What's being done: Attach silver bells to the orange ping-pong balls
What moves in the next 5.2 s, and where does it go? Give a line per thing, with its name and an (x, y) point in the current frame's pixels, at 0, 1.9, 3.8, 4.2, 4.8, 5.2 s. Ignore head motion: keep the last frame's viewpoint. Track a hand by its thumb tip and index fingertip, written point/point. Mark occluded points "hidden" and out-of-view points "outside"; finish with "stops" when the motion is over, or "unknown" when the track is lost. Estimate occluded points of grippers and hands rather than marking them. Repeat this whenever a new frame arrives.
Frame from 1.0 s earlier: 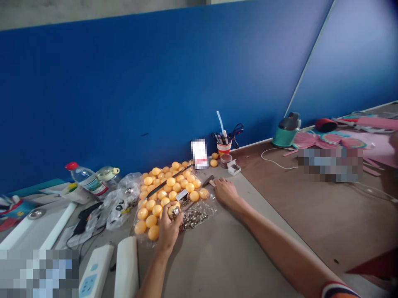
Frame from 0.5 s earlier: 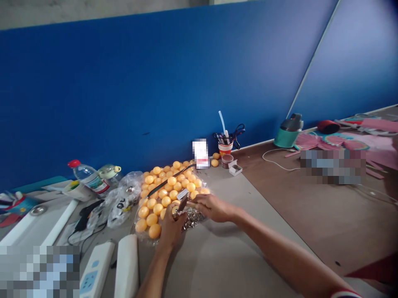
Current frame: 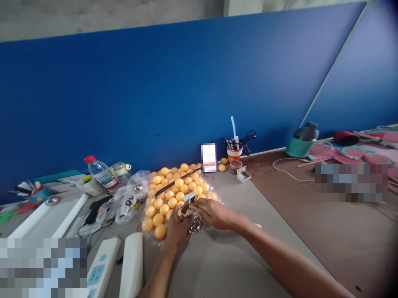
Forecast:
right hand: (193, 208)/(188, 214) (196, 207)/(191, 214) (195, 205)/(197, 214) (196, 202)/(196, 211) stops

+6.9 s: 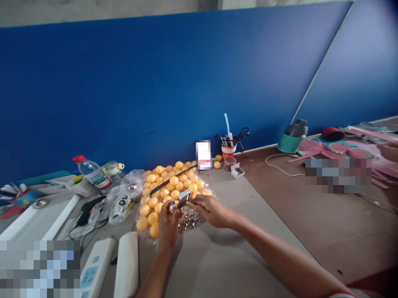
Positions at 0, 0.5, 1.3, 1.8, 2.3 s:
left hand: (178, 206)/(173, 202) (174, 204)/(175, 204) (164, 203)/(177, 208) (167, 202)/(179, 215) (168, 202)/(177, 215)
right hand: (189, 203)/(190, 211) (190, 199)/(200, 212) (189, 204)/(196, 214) (188, 205)/(190, 215) (189, 204)/(199, 215)

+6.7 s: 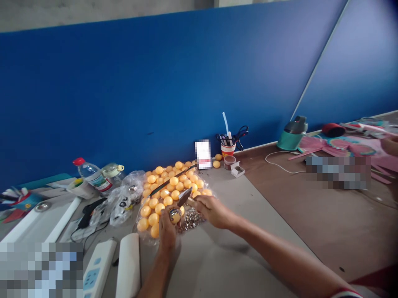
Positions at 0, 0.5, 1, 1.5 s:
hammer with wooden handle: (185, 197) (189, 194) (203, 178) (210, 179)
right hand: (187, 204)/(200, 212) (191, 196)/(201, 206) (209, 183)/(208, 186) (218, 184)/(218, 186)

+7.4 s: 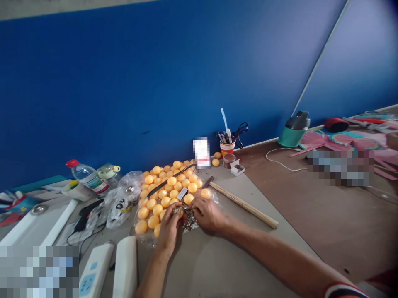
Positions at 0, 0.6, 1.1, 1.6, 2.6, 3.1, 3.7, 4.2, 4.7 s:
left hand: (181, 208)/(181, 206) (172, 203)/(177, 204) (183, 209)/(178, 203) (182, 209)/(178, 201) (183, 210)/(177, 202) (186, 212)/(182, 203) stops
right hand: (195, 209)/(193, 212) (191, 206)/(191, 209) (188, 210)/(190, 208) (189, 210)/(192, 210) (188, 211)/(189, 210) stops

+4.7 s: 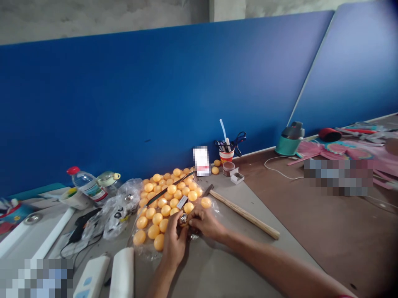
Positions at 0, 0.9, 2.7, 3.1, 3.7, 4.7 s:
left hand: (184, 223)/(182, 213) (184, 223)/(182, 213) (184, 226)/(184, 214) (185, 224)/(184, 214) (178, 217)/(176, 212) (180, 216)/(175, 210)

